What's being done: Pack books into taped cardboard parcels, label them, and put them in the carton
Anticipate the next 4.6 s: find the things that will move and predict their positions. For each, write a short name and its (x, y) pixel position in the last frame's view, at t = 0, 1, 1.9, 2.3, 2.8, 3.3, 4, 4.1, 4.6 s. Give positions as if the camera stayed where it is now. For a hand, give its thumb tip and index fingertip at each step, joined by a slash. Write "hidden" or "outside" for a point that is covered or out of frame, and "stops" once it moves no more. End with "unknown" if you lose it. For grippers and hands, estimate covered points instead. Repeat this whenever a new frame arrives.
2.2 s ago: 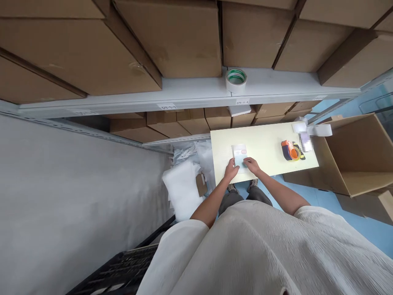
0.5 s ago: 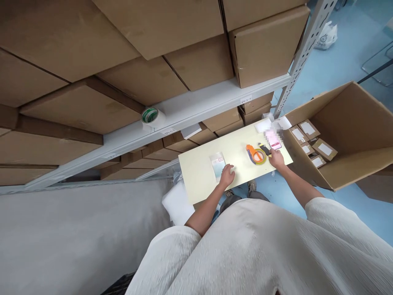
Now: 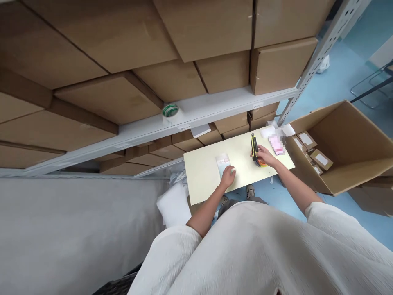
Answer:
black and yellow utility knife: (254, 147) (207, 171) (214, 185) (213, 190) (221, 172) (234, 148) (226, 98) (226, 99) (229, 98)
left hand: (234, 171)/(235, 168) (202, 191)/(203, 183) (201, 193)/(202, 184) (202, 194)/(203, 185) (200, 193)/(201, 184) (220, 177)/(221, 169) (225, 174)/(226, 168) stops
right hand: (255, 154)/(253, 149) (210, 171)/(213, 173) (219, 186)/(221, 187) (218, 189)/(221, 193) (224, 173)/(226, 176) (237, 147)/(235, 148) (233, 101)/(229, 97) (233, 101)/(228, 98) (228, 149)/(224, 149)

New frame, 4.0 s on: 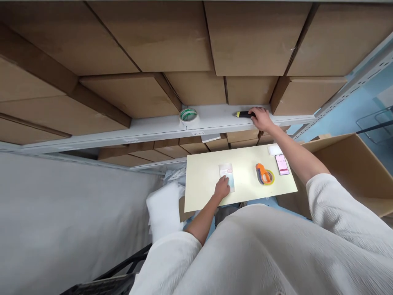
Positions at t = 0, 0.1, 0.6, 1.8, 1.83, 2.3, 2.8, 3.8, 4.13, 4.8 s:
small pale plastic-wrapped book: (227, 177) (226, 177) (227, 177) (210, 182) (209, 182) (208, 182) (200, 180) (193, 169) (192, 169) (197, 169)
left hand: (227, 186)/(229, 179) (227, 186)/(229, 179) (227, 187)/(228, 180) (206, 184)/(207, 180) (205, 184)/(206, 181) (205, 190)/(205, 185) (202, 189)/(201, 182) (195, 187)/(197, 176) (197, 188)/(198, 176) (205, 204)/(201, 192)
right hand: (252, 118)/(248, 113) (251, 117)/(247, 113) (237, 162)/(232, 161) (224, 183)/(224, 181) (224, 184)/(224, 182) (216, 186)/(217, 184) (207, 184)/(210, 181) (205, 173)/(204, 172) (213, 176)/(212, 174) (218, 189)/(216, 189)

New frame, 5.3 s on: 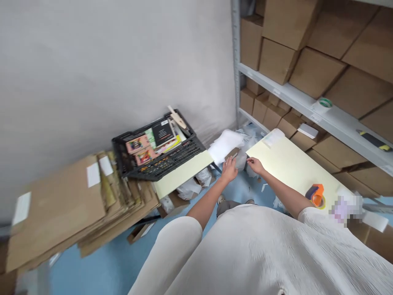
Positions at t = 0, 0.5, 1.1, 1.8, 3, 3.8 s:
small cardboard box with white labels: (56, 206) (56, 206) (66, 207) (45, 209) (230, 149) (292, 159)
left hand: (236, 170)/(236, 158) (169, 198)/(168, 185) (82, 241)/(79, 225) (41, 247)/(53, 225) (227, 174)/(238, 165) (278, 163)/(282, 167)
right hand: (248, 163)/(245, 162) (181, 183)/(179, 182) (109, 223)/(97, 215) (81, 225)/(77, 217) (238, 179)/(233, 165) (279, 172)/(280, 166)

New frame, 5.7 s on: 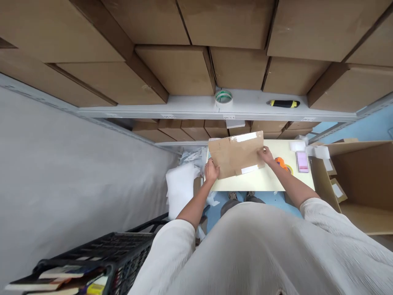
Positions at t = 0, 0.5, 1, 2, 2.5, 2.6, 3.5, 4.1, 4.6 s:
small cardboard box with white labels: (237, 155) (248, 151) (248, 157) (248, 158) (249, 163) (248, 165) (249, 161) stops
orange and blue tape dispenser: (282, 166) (282, 166) (282, 166) (282, 166) (282, 166) (282, 166) (281, 167) (280, 169) (283, 156)
left hand: (218, 166)/(214, 159) (227, 148)/(227, 143) (233, 153)/(230, 144) (233, 158)/(230, 143) (235, 163)/(232, 150) (235, 164)/(233, 151) (249, 167)/(251, 159) stops

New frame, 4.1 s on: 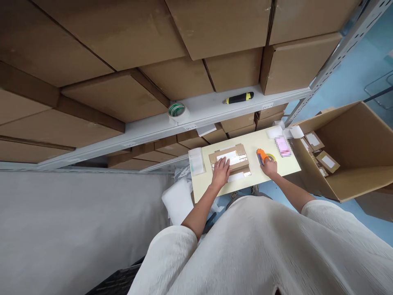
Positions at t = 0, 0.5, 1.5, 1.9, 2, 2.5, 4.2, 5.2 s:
orange and blue tape dispenser: (265, 159) (257, 149) (225, 155) (231, 155) (231, 155) (233, 156) (213, 161) (213, 161)
left hand: (229, 168)/(230, 160) (230, 168)/(231, 160) (226, 170)/(228, 162) (218, 158)/(220, 154) (218, 155)/(218, 153) (224, 155)/(221, 151) unknown
right hand: (262, 165)/(263, 162) (263, 150)/(262, 150) (235, 162)/(237, 153) (239, 162)/(241, 153) (239, 162)/(241, 153) (241, 161)/(241, 153) (229, 162)/(229, 154) (230, 161)/(228, 154)

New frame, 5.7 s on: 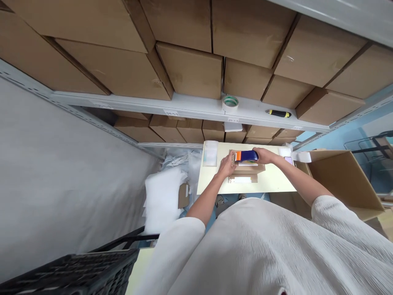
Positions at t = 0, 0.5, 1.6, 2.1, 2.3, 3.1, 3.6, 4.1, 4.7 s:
small cardboard box with white labels: (246, 168) (245, 167) (246, 164) (248, 164) (247, 164) (247, 164) (249, 165) (247, 165) (246, 154)
orange and blue tape dispenser: (247, 156) (256, 156) (277, 160) (273, 159) (270, 163) (276, 166) (279, 168) stops
left hand: (237, 166)/(236, 151) (236, 166)/(234, 152) (233, 165)/(234, 154) (241, 167)/(237, 155) (240, 166)/(237, 155) (242, 167)/(238, 156) (246, 167)/(247, 157) (241, 161)/(234, 150) (236, 163)/(231, 152)
right hand: (255, 163)/(253, 156) (264, 163)/(260, 156) (285, 165)/(280, 160) (278, 163)/(272, 157) (273, 167)/(269, 161) (274, 169)/(276, 166) (260, 164)/(258, 158) (260, 160)/(264, 151) (265, 163)/(267, 155)

